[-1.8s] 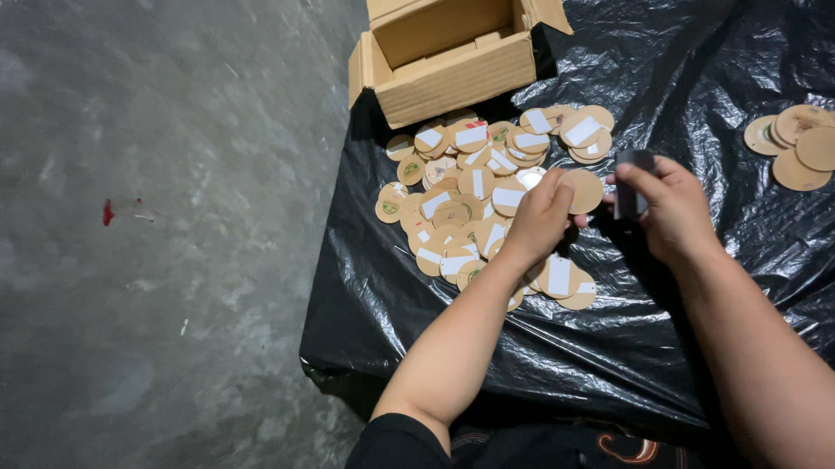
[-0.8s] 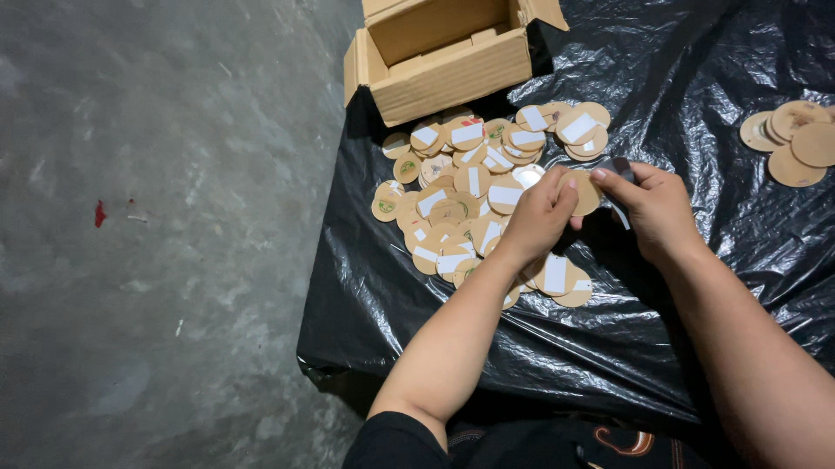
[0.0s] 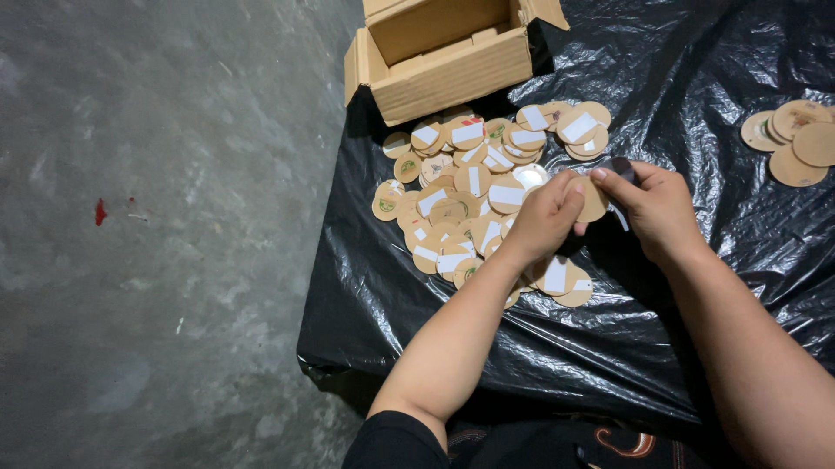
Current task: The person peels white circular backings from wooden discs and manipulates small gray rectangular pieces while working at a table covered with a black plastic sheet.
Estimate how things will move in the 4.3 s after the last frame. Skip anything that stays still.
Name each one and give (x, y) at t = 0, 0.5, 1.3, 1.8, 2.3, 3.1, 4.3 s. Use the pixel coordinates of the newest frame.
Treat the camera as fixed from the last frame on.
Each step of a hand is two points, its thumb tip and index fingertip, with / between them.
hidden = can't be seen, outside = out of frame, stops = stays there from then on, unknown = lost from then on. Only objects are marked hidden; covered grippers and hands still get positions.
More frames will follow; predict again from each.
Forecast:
round wooden disc: (586, 198) (569, 181) (578, 190) (590, 198) (594, 194) (584, 190) (584, 188)
left hand: (581, 187)/(588, 192) (560, 172)/(560, 189) (570, 179)/(579, 174) (581, 189)/(588, 192) (579, 185)/(589, 188) (581, 183)/(586, 189) (575, 177)/(578, 196)
right hand: (595, 173)/(598, 182) (618, 162)/(622, 164) (599, 170)/(608, 183) (602, 168)/(606, 181) (608, 167)/(620, 185) (599, 170)/(599, 180) (597, 172)/(595, 188)

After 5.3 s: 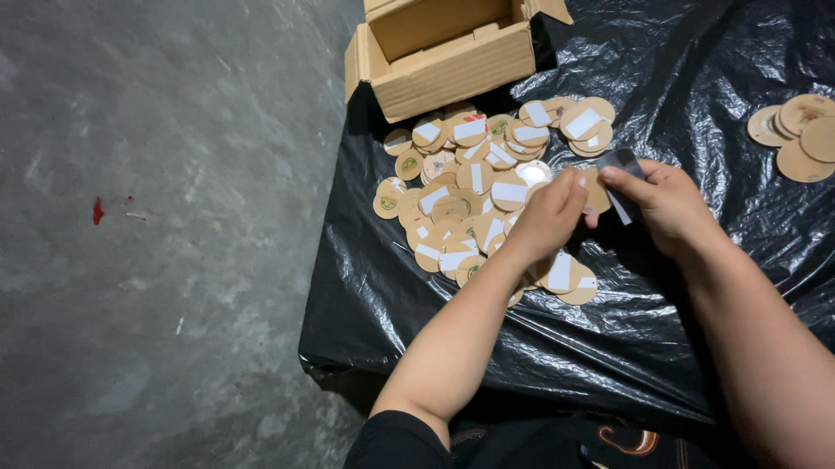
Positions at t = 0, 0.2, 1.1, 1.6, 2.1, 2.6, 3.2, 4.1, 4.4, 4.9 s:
folded gray sandpaper piece: (620, 181) (629, 172) (638, 184) (640, 183) (621, 186) (636, 183) (637, 179) (640, 167) (617, 180) (622, 179)
left hand: (584, 179)/(587, 193) (590, 184)/(589, 201) (593, 185)/(585, 207) (592, 185)/(576, 210) (592, 185)/(580, 209) (590, 184)/(574, 207) (586, 180)/(574, 203) (577, 174)/(581, 195) stops
right hand: (602, 170)/(601, 183) (620, 156)/(618, 180) (612, 173)/(618, 177) (618, 169)/(637, 178) (606, 168)/(617, 182) (622, 168)/(618, 144) (628, 152)/(616, 150) (630, 159)/(629, 137) (609, 166)/(615, 171) (613, 169)/(615, 161)

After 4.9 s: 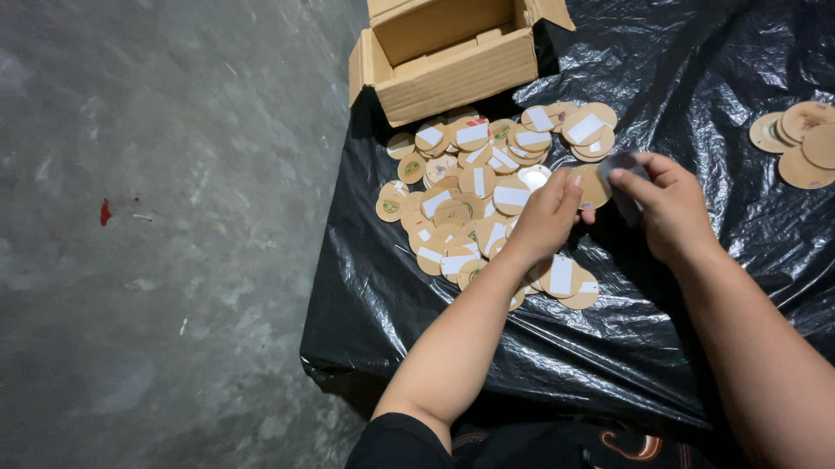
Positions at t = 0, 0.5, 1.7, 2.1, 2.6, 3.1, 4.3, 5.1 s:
folded gray sandpaper piece: (624, 184) (624, 179) (624, 182) (625, 180) (631, 176) (628, 177) (648, 173) (621, 192)
left hand: (580, 179)/(581, 197) (595, 189)/(597, 177) (587, 186)/(589, 178) (583, 178)/(583, 169) (590, 188)/(600, 202) (587, 181)/(590, 198) (587, 181)/(593, 198) (578, 178)/(567, 203)
right hand: (614, 174)/(617, 165) (614, 168)/(616, 168) (611, 169)/(622, 184) (611, 166)/(611, 169) (624, 160)/(619, 176) (613, 167)/(612, 177) (637, 159)/(633, 151) (604, 182)/(601, 180)

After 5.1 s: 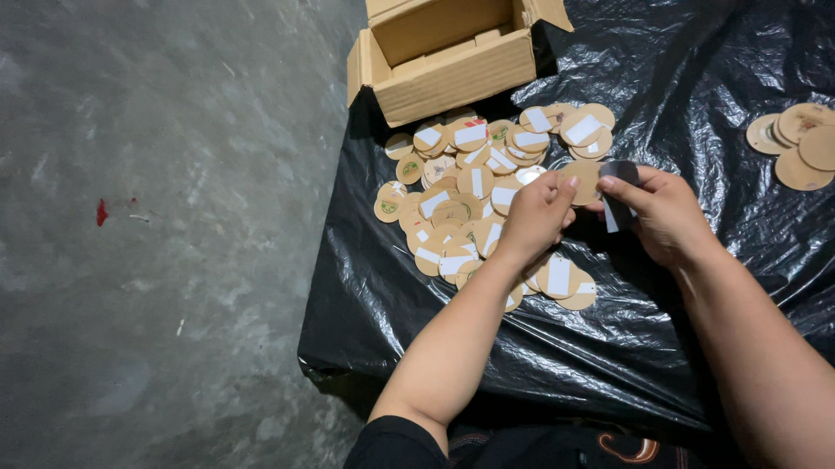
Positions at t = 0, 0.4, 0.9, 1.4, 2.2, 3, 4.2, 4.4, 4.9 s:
folded gray sandpaper piece: (618, 193) (615, 194) (632, 181) (615, 192) (621, 186) (603, 196) (618, 181) (620, 180) (619, 188)
left hand: (575, 179)/(565, 204) (574, 177)/(563, 205) (573, 180)/(581, 190) (571, 177)/(573, 165) (577, 177)/(581, 196) (563, 171)/(562, 193) (575, 183)/(575, 185) (592, 190)/(592, 199) (581, 182)/(582, 193)
right hand: (601, 183)/(599, 181) (596, 186)/(595, 185) (624, 170)/(613, 154) (599, 180)/(598, 188) (602, 173)/(619, 175) (584, 186)/(610, 198) (610, 175)/(603, 173) (618, 173)/(610, 174) (605, 175)/(610, 179)

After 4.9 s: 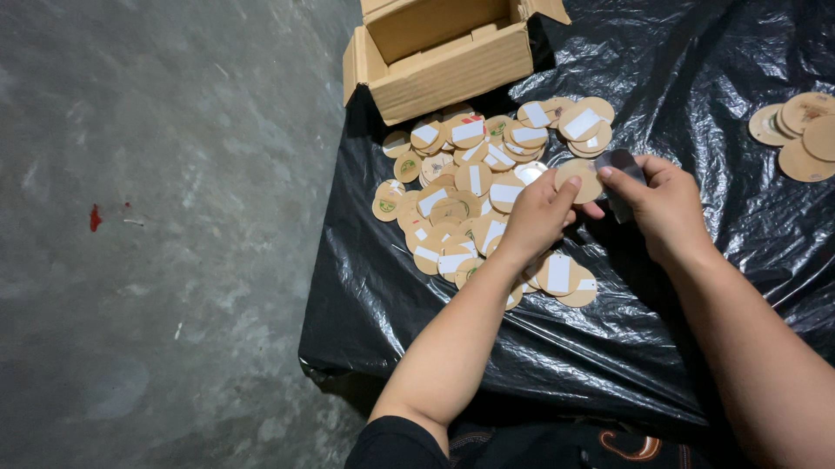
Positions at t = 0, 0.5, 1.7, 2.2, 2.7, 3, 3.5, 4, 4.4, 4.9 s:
folded gray sandpaper piece: (618, 182) (621, 182) (621, 189) (617, 192) (645, 174) (638, 185) (619, 193) (615, 204) (626, 195) (610, 201)
left hand: (579, 178)/(581, 189) (583, 182)/(590, 182) (584, 181)/(589, 184) (579, 181)/(589, 182) (586, 183)/(590, 190) (581, 181)/(586, 188) (574, 174)/(580, 183) (568, 171)/(576, 179) (581, 173)/(590, 161) (564, 167)/(582, 170)
right hand: (604, 170)/(610, 173) (605, 166)/(619, 178) (607, 171)/(614, 179) (604, 178)/(609, 181) (634, 157)/(635, 155) (628, 156)/(632, 165) (602, 177)/(605, 184) (591, 190)/(591, 197) (605, 181)/(614, 184) (590, 186)/(589, 187)

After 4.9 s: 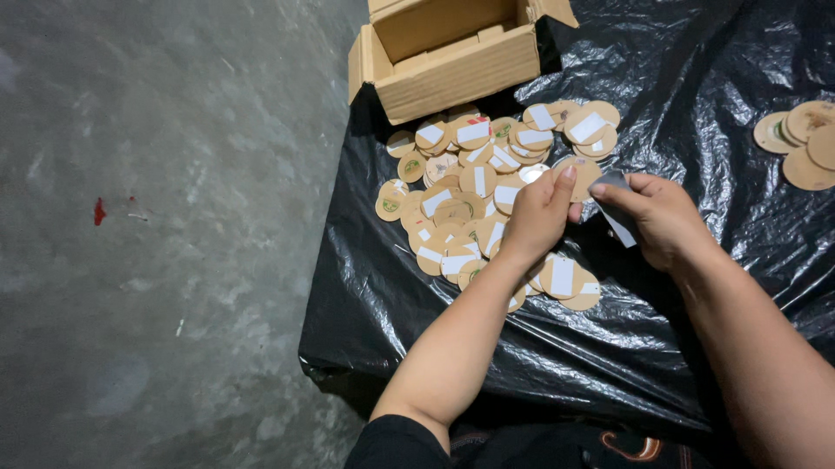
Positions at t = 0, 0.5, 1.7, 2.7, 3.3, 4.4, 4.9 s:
round wooden disc: (578, 180) (577, 180) (597, 196) (592, 197) (593, 196) (569, 180) (571, 183)
folded gray sandpaper piece: (614, 205) (615, 200) (629, 191) (618, 193) (623, 188) (597, 204) (604, 201)
left hand: (570, 169)/(587, 173) (571, 169)/(565, 206) (593, 185)/(585, 214) (587, 180)/(590, 195) (591, 186)/(584, 197) (558, 167)/(561, 183) (563, 170)/(565, 184)
right hand: (595, 189)/(594, 190) (594, 187)/(604, 196) (613, 173)/(614, 181) (605, 173)/(611, 198) (613, 168)/(617, 196) (589, 185)/(599, 216) (594, 183)/(608, 217)

